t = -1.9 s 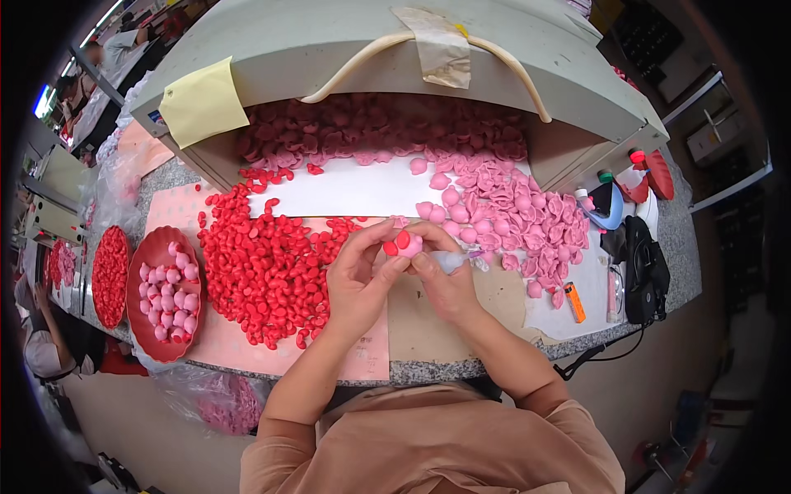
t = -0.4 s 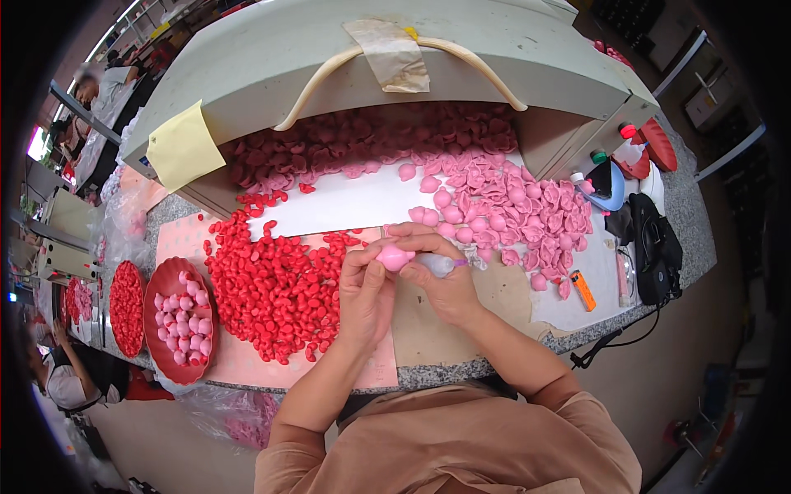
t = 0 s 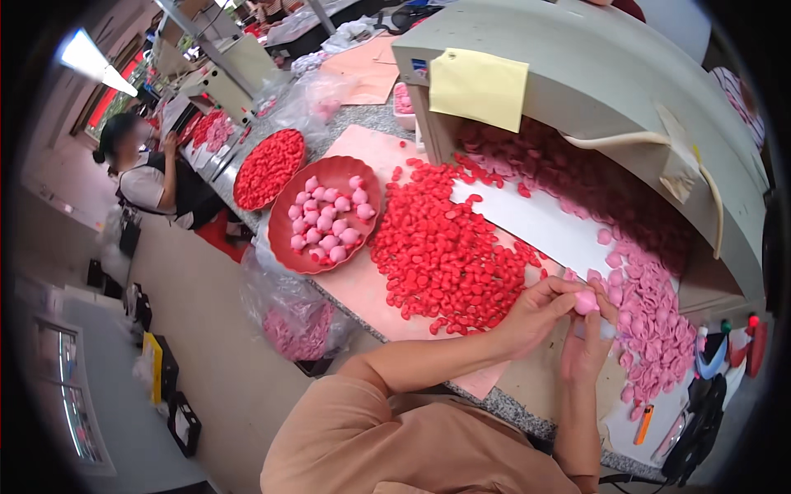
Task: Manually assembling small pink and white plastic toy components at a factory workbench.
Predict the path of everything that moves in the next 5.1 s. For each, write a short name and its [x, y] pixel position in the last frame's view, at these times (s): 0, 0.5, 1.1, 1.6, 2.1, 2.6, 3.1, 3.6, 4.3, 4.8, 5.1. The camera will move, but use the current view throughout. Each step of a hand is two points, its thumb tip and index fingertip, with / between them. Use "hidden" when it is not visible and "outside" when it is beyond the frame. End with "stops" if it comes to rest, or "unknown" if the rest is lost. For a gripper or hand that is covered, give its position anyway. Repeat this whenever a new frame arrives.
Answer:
round pink toy with red feet: [586, 301] [587, 301] [572, 298] [573, 305] [574, 307] [581, 305] [588, 309] [576, 302] [572, 307] [572, 304] [566, 294]
left hand: [568, 297]/[578, 291] [569, 298]/[582, 291] [553, 293]/[564, 284] [557, 305]/[563, 295] [555, 307]/[560, 297] [562, 302]/[570, 293] [574, 306]/[581, 299] [563, 299]/[569, 283] [556, 313]/[569, 293] [560, 314]/[570, 292] [562, 308]/[565, 282]
right hand: [592, 311]/[595, 297] [599, 313]/[600, 296] [576, 311]/[581, 297] [560, 316]/[576, 292] [562, 318]/[577, 297] [570, 316]/[585, 296] [580, 318]/[590, 294] [567, 314]/[588, 295] [568, 322]/[583, 298] [563, 322]/[580, 299] [575, 304]/[574, 279]

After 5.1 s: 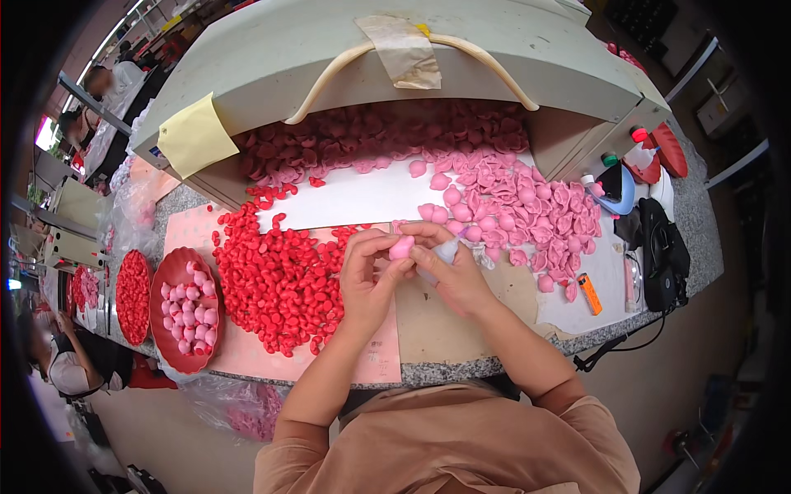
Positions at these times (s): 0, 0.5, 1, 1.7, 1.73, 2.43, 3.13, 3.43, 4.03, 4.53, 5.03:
left hand: [406, 262]/[392, 239] [397, 251]/[400, 231] [398, 252]/[400, 236] [399, 253]/[401, 234] [400, 253]/[401, 233] [399, 260]/[399, 245] [380, 242]/[388, 228] [392, 245]/[398, 227] [399, 251]/[403, 230] stops
right hand: [414, 252]/[404, 228] [421, 242]/[408, 219] [417, 249]/[406, 225] [416, 252]/[406, 223] [415, 252]/[407, 222] [414, 268]/[411, 238] [417, 245]/[414, 235] stops

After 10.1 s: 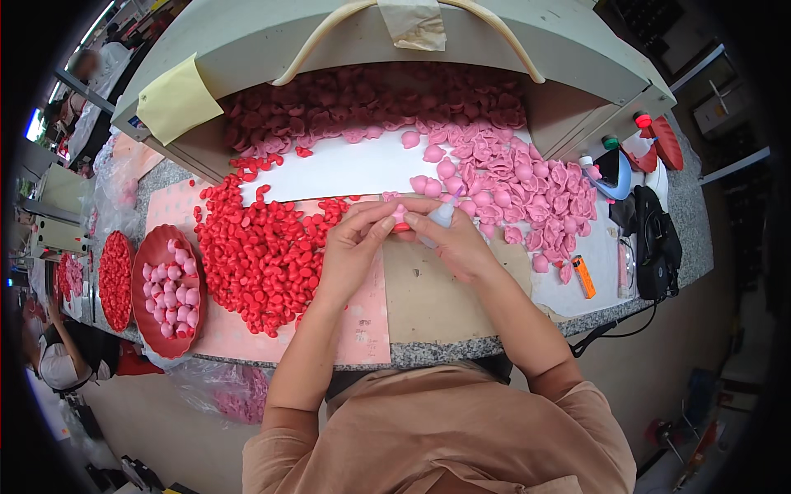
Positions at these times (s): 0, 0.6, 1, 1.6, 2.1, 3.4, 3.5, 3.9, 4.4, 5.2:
small translucent glue bottle with purple nozzle: [439, 220] [439, 221] [440, 225] [444, 226] [442, 226] [417, 224] [400, 231] [387, 235] [385, 237] [428, 210]
round pink toy with red feet: [400, 217] [405, 220] [378, 205] hidden hidden hidden hidden hidden hidden hidden
pink plastic half shell: [389, 196] [389, 196] [389, 196] [389, 196] [389, 196] [389, 196] [379, 196] [340, 197] [335, 195] [369, 216]
left hand: [391, 223]/[396, 203] [395, 224]/[400, 202] [371, 212]/[371, 189] [230, 444]/[175, 432] outside [345, 196]/[352, 174] [328, 186]/[332, 162] [320, 185]/[331, 176] [319, 184]/[331, 178] [374, 212]/[386, 206]
right hand: [411, 216]/[397, 204] [418, 210]/[399, 204] [420, 207]/[405, 201] [428, 206]/[415, 197] [425, 205]/[409, 192] [398, 225]/[398, 213] [390, 226]/[386, 212] [380, 226]/[373, 219] [374, 227]/[362, 214] [402, 204]/[399, 199]

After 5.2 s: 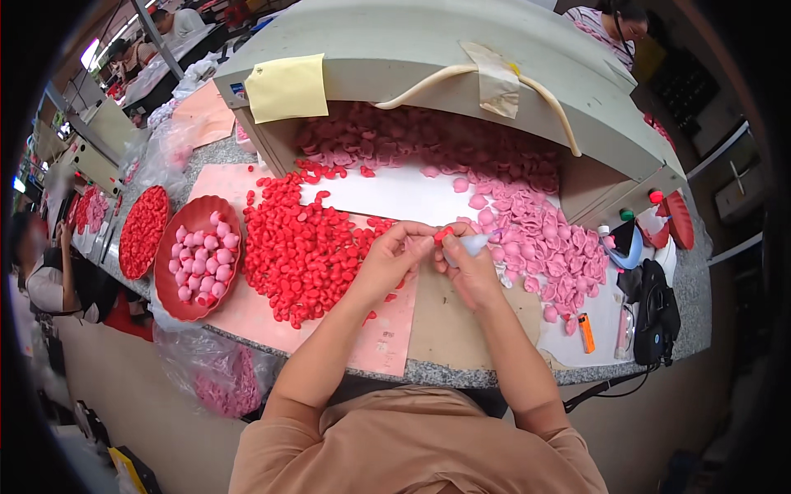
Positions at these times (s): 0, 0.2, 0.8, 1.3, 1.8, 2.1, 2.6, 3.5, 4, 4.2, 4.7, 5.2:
pink plastic half shell: [414, 242] [414, 244] [407, 234] [412, 234] [427, 232] [419, 233] [429, 235] [433, 236] [435, 237] [431, 239] [442, 241] [450, 241]
small red plastic foot piece: [442, 233] [444, 236] [448, 239] [447, 240] [453, 239] [440, 238] [436, 243] [438, 242] [439, 242] [436, 242] [443, 246] [448, 249]
left hand: [423, 238]/[433, 236] [427, 239]/[433, 233] [407, 231]/[411, 210] [415, 235]/[416, 216] [419, 231]/[421, 215] [414, 235]/[418, 215] [418, 236]/[421, 222] [426, 240]/[429, 229] [426, 242]/[434, 232] [424, 242]/[431, 230] [430, 243]/[443, 238] [430, 243]/[448, 242]
right hand: [447, 236]/[444, 233] [446, 239]/[441, 232] [452, 240]/[444, 234] [445, 246]/[439, 234] [452, 244]/[447, 231] [443, 247]/[440, 230] [436, 253]/[433, 236] [437, 248]/[429, 239] [439, 248]/[428, 240] [437, 249]/[424, 241] [440, 252]/[432, 249] [442, 252]/[436, 247]

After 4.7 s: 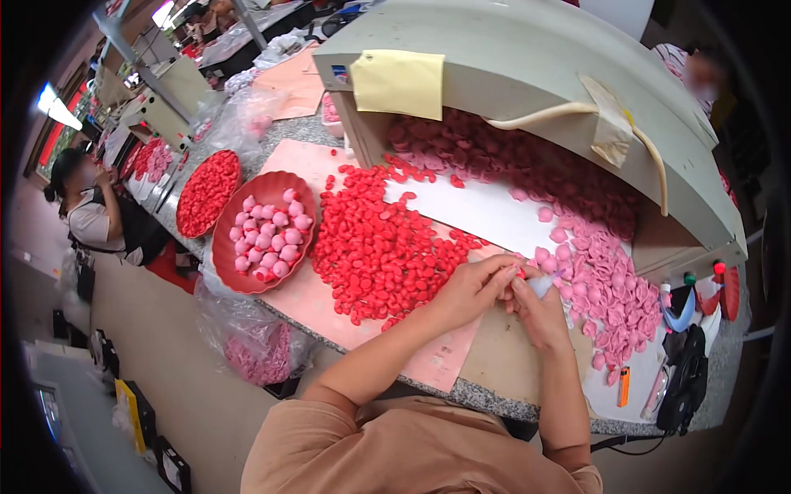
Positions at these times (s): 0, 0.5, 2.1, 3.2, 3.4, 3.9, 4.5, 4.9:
small translucent glue bottle with purple nozzle: [539, 285] [542, 290] [531, 284] [543, 283] [541, 275] [570, 273] [559, 279] [556, 279]
pink plastic half shell: [519, 268] [526, 270] [510, 270] [499, 261] [495, 256] [505, 264] [505, 268] [507, 271]
small red plastic foot piece: [520, 274] [525, 278] [510, 278] [490, 263] [486, 257] [494, 261] stops
left hand: [510, 269]/[523, 266] [510, 269]/[526, 271] [500, 263]/[512, 266] [486, 246]/[500, 241] [479, 241]/[497, 237] [490, 246]/[511, 248] [492, 249]/[512, 253] [495, 252]/[515, 254]
right hand: [516, 279]/[508, 273] [518, 279]/[513, 273] [506, 280]/[507, 280] [528, 272]/[534, 267] [527, 279]/[535, 271] [568, 271]/[571, 269] [550, 275]/[559, 278] [548, 276]/[555, 278]

